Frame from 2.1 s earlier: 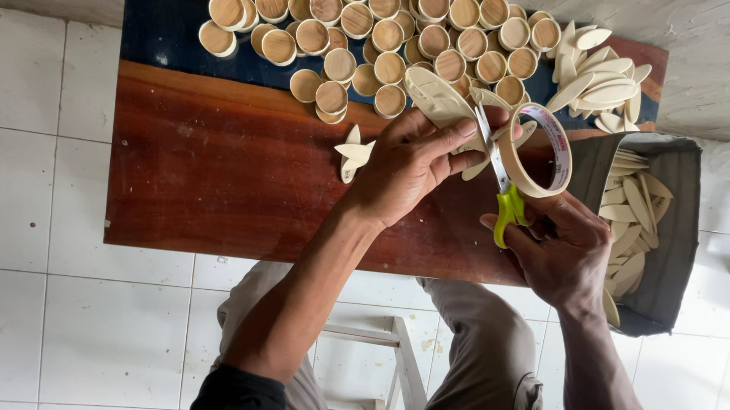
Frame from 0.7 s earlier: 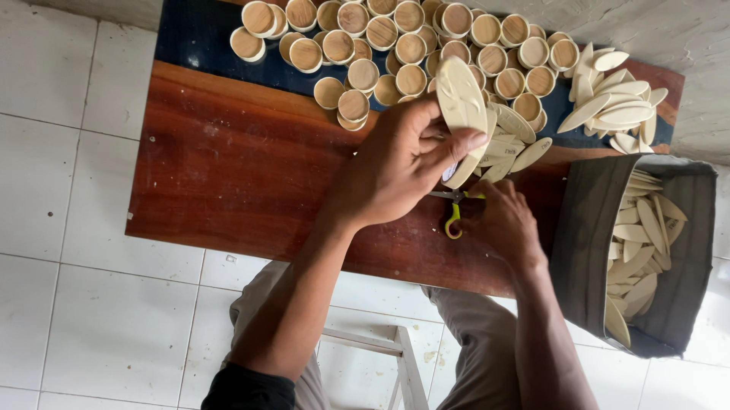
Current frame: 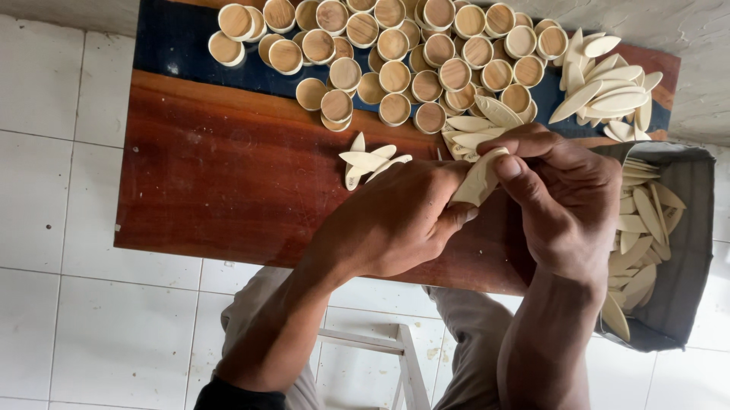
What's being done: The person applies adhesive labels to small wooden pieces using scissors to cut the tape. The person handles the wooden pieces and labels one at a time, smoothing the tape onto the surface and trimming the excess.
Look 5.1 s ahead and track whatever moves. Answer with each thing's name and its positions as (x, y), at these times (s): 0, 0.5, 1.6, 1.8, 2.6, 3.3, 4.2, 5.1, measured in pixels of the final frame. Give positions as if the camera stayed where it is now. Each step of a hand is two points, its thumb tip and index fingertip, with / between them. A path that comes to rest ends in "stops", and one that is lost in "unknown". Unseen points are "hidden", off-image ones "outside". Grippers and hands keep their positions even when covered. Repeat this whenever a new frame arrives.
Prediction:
roll of masking tape: hidden hidden hidden hidden (471, 220) (470, 211) (461, 211) (342, 77)
small wooden surfboard piece: (479, 180) (497, 191) (484, 182) (491, 173) (540, 139) (557, 147) (520, 157) (436, 124)
left hand: (468, 214)/(455, 207) (462, 232)/(482, 230) (472, 216)/(449, 214) (481, 210)/(460, 211) (494, 186)/(480, 211) (496, 184)/(468, 203) (492, 181)/(461, 204) (335, 81)/(305, 66)
right hand: (502, 160)/(494, 154) (524, 162)/(516, 175) (534, 143)/(500, 161) (494, 153)/(499, 148) (546, 132)/(549, 165) (530, 148)/(527, 170) (530, 143)/(528, 172) (463, 127)/(487, 124)

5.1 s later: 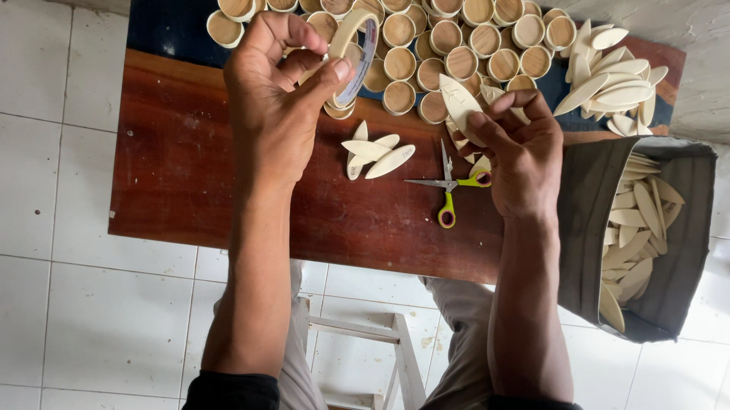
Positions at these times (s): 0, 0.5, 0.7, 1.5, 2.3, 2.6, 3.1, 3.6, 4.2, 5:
roll of masking tape: (352, 59) (380, 95) (399, 86) (415, 73) (416, 70) (402, 73) (395, 77) (422, 100) (450, 91) (497, 110)
small wooden surfboard piece: (464, 109) (489, 136) (485, 137) (494, 132) (479, 155) (486, 162) stops
small wooden surfboard piece marked BALI: (390, 162) (390, 162) (390, 162) (390, 162) (390, 162) (390, 162) (399, 166) (502, 92) (482, 97) (487, 109)
left hand: (345, 64)/(315, 47) (384, 79)/(375, 55) (395, 97)/(391, 57) (404, 96)/(408, 67) (410, 89)/(411, 69) (403, 84)/(402, 61) (404, 78)/(404, 70) (444, 108)/(440, 68) (448, 87)/(481, 87) (449, 98)/(469, 121)
right hand: (472, 116)/(497, 114) (498, 143)/(492, 130) (493, 142)/(483, 129) (474, 137)/(483, 128) (477, 129)/(478, 118) (406, 171)/(401, 137) (424, 174)/(423, 174) (499, 117)/(517, 105) (464, 149)/(477, 118) (515, 132)/(528, 139)

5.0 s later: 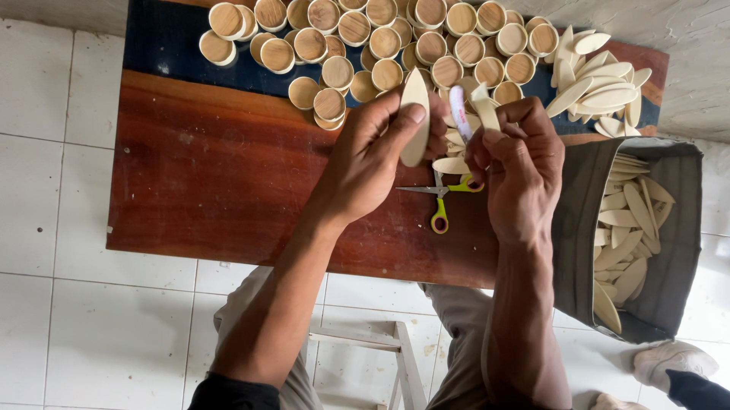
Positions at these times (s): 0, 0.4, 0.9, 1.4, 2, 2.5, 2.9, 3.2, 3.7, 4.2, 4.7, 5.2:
roll of masking tape: (473, 116) (460, 114) (460, 119) (458, 142) (459, 144) (468, 143) (471, 142) (473, 142) (475, 143) (491, 139) (551, 147) (550, 159)
small wooden surfboard piece marked BALI: (414, 117) (390, 107) (402, 123) (429, 120) (467, 115) hidden hidden hidden hidden (532, 130) hidden hidden
left hand: (421, 106)/(444, 128) (449, 110)/(439, 93) (442, 119)/(440, 123) (414, 99)/(416, 67) (449, 114)/(463, 90) (459, 122)/(478, 92) (464, 123)/(486, 96) (462, 124)/(487, 100) (464, 129)/(494, 103) (493, 152)/(498, 113) (481, 149)/(500, 122) (485, 172)/(496, 143)
right hand: (492, 137)/(504, 142) (467, 132)/(475, 152) (446, 125)/(448, 104) (460, 128)/(462, 142) (478, 125)/(475, 148) (483, 127)/(478, 145) (488, 128)/(481, 145) (486, 128)/(484, 148) (490, 129)/(485, 148) (489, 132)/(494, 141) (509, 151)/(517, 149) (510, 162)/(519, 162)

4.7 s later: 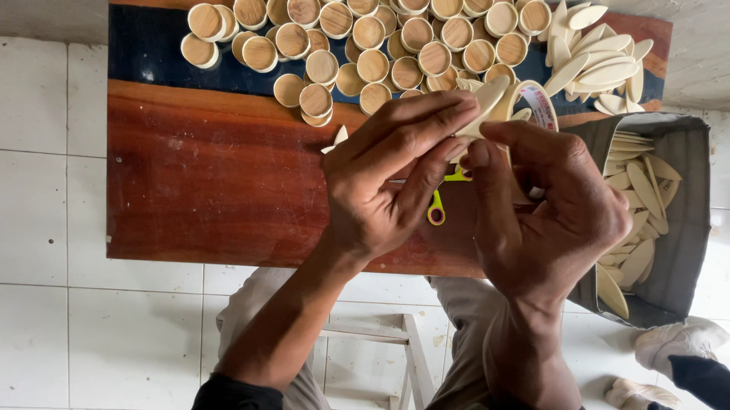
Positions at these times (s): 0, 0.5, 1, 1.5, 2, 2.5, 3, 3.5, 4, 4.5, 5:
roll of masking tape: (529, 131) (528, 143) (526, 145) (523, 148) (533, 139) (548, 128) (554, 127) (557, 130) (567, 134) (567, 122) (560, 126)
small wooden surfboard piece marked BALI: (481, 105) (488, 113) (487, 115) (493, 114) (506, 100) (494, 90) (501, 92) (506, 96) (519, 93) (510, 84) (509, 87)
left hand: (453, 138)/(470, 108) (456, 162)/(464, 131) (459, 168)/(464, 135) (458, 176)/(467, 142) (461, 153)/(464, 125) (459, 157)/(455, 128) (461, 169)/(458, 143) (463, 177)/(462, 150) (466, 172)/(462, 156) (470, 152)/(463, 156) (466, 162)/(451, 174)
right hand: (486, 138)/(495, 136) (486, 149)/(496, 149) (484, 156)/(497, 153) (487, 155)/(500, 155) (481, 147)/(507, 139) (486, 137)/(527, 147) (488, 143)/(537, 166) (489, 151)/(539, 168) (490, 146)/(527, 179) (481, 135)/(515, 159) (477, 146)/(514, 182)

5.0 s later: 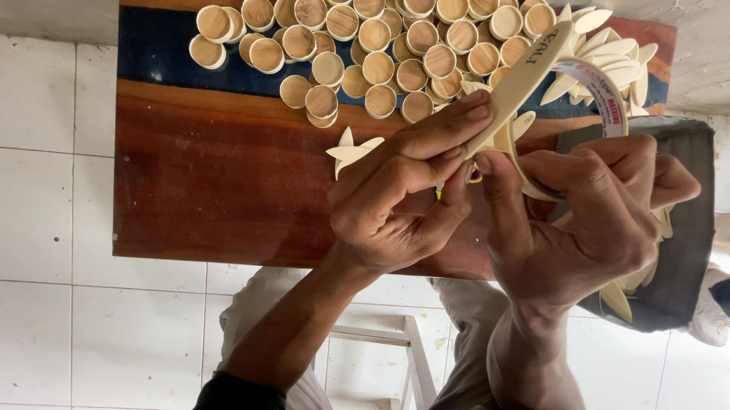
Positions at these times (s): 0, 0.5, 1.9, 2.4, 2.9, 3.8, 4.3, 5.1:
roll of masking tape: (565, 128) (554, 148) (557, 128) (556, 131) (563, 136) (559, 134) (559, 133) (572, 132)
small wooden surfboard piece marked BALI: (516, 89) (518, 102) (506, 101) (508, 106) (513, 108) (520, 96) (505, 107) (527, 98)
left hand: (472, 163)/(457, 174) (473, 163)/(453, 177) (466, 167)/(442, 175) (465, 173)/(441, 183) (467, 174)/(453, 174) (467, 151)/(489, 131) (470, 165)/(465, 142) (478, 148)/(491, 116)
right hand: (482, 147)/(519, 182) (486, 148)/(518, 194) (477, 141)/(528, 189) (481, 153)/(527, 190) (478, 152)/(531, 191) (493, 128)/(523, 184) (482, 133)/(520, 192) (503, 132)/(526, 190)

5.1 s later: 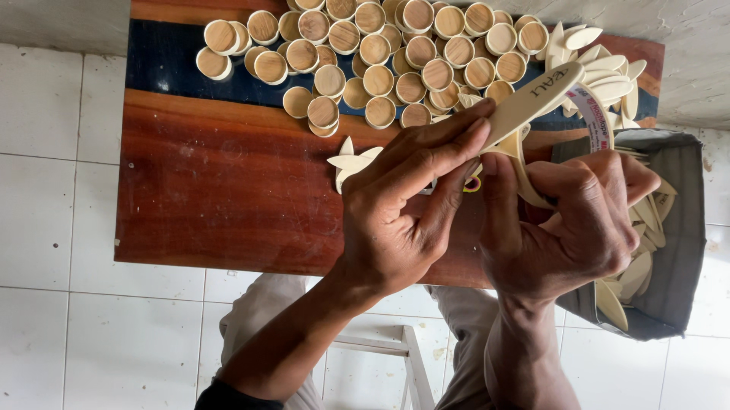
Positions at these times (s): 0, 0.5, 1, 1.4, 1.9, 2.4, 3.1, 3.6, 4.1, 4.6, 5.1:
roll of masking tape: (561, 143) (563, 143) (560, 140) (554, 150) (544, 148) (524, 132) (545, 125) (551, 135) (536, 141) (514, 136) (510, 134)
small wooden surfboard piece marked BALI: (519, 112) (522, 111) (517, 111) (513, 121) (501, 121) (482, 110) (488, 119) (481, 129) (468, 131) (454, 118) (462, 115)
left hand: (474, 158)/(485, 128) (473, 158)/(487, 126) (468, 159)/(484, 134) (464, 164)/(482, 144) (463, 159)/(478, 138) (457, 149)/(450, 150) (459, 157)/(450, 164) (458, 154)/(471, 136) (454, 154)/(476, 121) (438, 153)/(441, 122) (445, 150)/(462, 84)
right hand: (497, 144)/(519, 198) (502, 147)/(528, 200) (502, 148)/(520, 197) (500, 156)/(517, 200) (488, 151)/(509, 195) (480, 154)/(488, 181) (489, 139)/(507, 180) (483, 140)/(506, 180) (473, 136)/(501, 187) (468, 146)/(483, 172) (463, 142)/(475, 170)

